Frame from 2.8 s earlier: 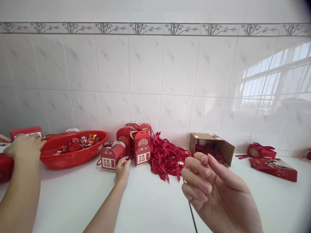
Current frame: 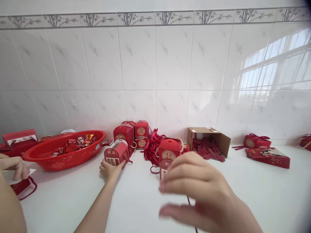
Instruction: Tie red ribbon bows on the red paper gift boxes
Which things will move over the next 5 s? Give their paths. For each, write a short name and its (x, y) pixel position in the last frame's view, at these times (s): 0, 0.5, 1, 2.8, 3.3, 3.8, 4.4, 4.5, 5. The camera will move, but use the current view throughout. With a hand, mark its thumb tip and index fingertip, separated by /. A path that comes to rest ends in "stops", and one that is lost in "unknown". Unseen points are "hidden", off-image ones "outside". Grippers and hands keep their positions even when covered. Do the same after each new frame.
red gift box with double-happiness label and cord handle: (116, 153) (129, 155) (133, 155) (154, 163) stops
red gift box with round gold emblem: (123, 135) (123, 135) (123, 135) (127, 138) (128, 142) (137, 149) (138, 154) (138, 152) (135, 151)
red gift box with round gold emblem: (130, 150) (130, 150) (130, 150) (129, 149) (130, 155) (138, 165) (138, 171) stops
left hand: (124, 160)/(105, 158) (137, 161)/(117, 157) (139, 161)/(121, 157) (138, 148)/(115, 149) (140, 154)/(121, 151) (145, 166)/(130, 158) (148, 174)/(131, 163) (147, 172)/(128, 162) (136, 162)/(127, 156)
right hand: (165, 227)/(158, 212) (189, 164)/(181, 170) (194, 166)/(186, 172) unknown

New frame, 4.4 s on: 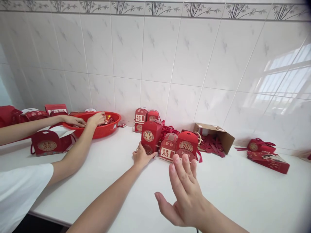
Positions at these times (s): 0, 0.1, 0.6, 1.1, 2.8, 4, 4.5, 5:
red gift box with gold rope handle and heart flaps: (187, 143) (187, 143) (187, 143) (187, 143) (187, 143) hidden (165, 142) (165, 142)
red gift box with red cord handle: (185, 158) (185, 158) (185, 158) (185, 158) (185, 158) hidden (163, 162) (163, 162)
red gift box with double-happiness label and cord handle: (168, 148) (168, 148) (168, 148) (168, 148) (168, 148) (163, 158) (144, 140) (147, 135)
red gift box with round gold emblem: (151, 134) (150, 133) (150, 131) (152, 125) stops
left hand: (156, 152)/(142, 142) (155, 151)/(140, 141) (149, 140)/(141, 134) (225, 225)/(230, 219) (168, 168)/(168, 161) (165, 176)/(168, 177) (146, 150)/(144, 150) unknown
right hand: (162, 192)/(172, 167) (162, 193)/(174, 166) (167, 189)/(161, 160) (178, 231)/(168, 231) (201, 138)/(205, 132) unknown

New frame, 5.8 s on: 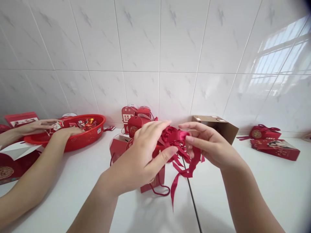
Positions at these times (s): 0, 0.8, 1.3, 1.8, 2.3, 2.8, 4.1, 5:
red gift box with gold rope handle and heart flaps: (158, 157) (158, 157) (158, 157) (150, 154) (159, 164) (165, 178) (162, 181) (171, 184)
red satin ribbon: (180, 137) (167, 118) (160, 125) (175, 156) (211, 227) (205, 206) (187, 146) (173, 159)
left hand: (174, 151)/(174, 128) (100, 108)/(100, 131) unknown
right hand: (188, 138)/(180, 129) (250, 124)/(232, 118) (230, 113)/(220, 114) unknown

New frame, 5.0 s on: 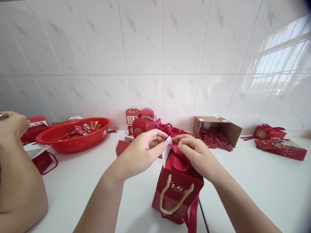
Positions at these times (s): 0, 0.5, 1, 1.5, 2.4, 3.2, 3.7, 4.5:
red gift box with gold rope handle and heart flaps: (179, 181) (178, 181) (177, 181) (174, 178) (166, 168) (181, 172) stops
red satin ribbon: (179, 157) (177, 159) (172, 158) (170, 153) (178, 151) (177, 146) (178, 147) (180, 146)
left hand: (171, 141)/(173, 142) (172, 142)/(171, 144) (168, 140)/(165, 151) (163, 140)/(160, 149) (166, 149)/(159, 148) (154, 152)/(149, 154) (149, 165)/(141, 173) (160, 149)/(154, 134)
right hand: (178, 145)/(184, 157) (173, 145)/(174, 155) (171, 147)/(170, 153) (173, 143)/(170, 143) (182, 155)/(186, 162) (208, 148)/(208, 148) (203, 170)/(197, 170) (210, 133)/(199, 135)

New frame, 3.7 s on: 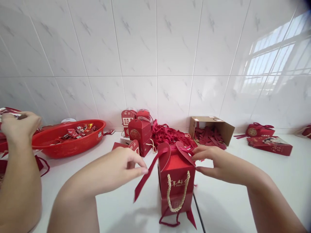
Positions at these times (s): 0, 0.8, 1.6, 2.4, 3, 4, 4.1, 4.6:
red satin ribbon: (174, 147) (175, 146) (156, 137) (196, 112) (195, 125) (171, 118) (172, 116) (171, 149)
left hand: (145, 166)/(138, 174) (155, 150)/(150, 135) (138, 118)/(136, 120) (160, 92)/(158, 94) (170, 79)/(169, 79) (172, 109)/(170, 101) (172, 106)/(173, 103) (120, 161)/(120, 161)
right hand: (198, 168)/(192, 169) (203, 133)/(194, 135) (212, 119)/(214, 121) (205, 80)/(205, 75) (199, 81)/(200, 85) (188, 117)/(173, 121) (189, 114)/(176, 116) (233, 150)/(234, 151)

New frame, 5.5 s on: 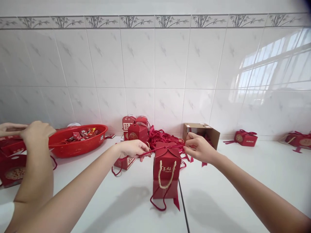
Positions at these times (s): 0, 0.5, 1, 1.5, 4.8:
left hand: (153, 155)/(149, 157) (163, 145)/(166, 141) (161, 146)/(168, 149) (155, 143)/(157, 147) unknown
right hand: (183, 147)/(195, 153) (164, 144)/(169, 150) (167, 150)/(170, 151) (174, 145)/(176, 146) unknown

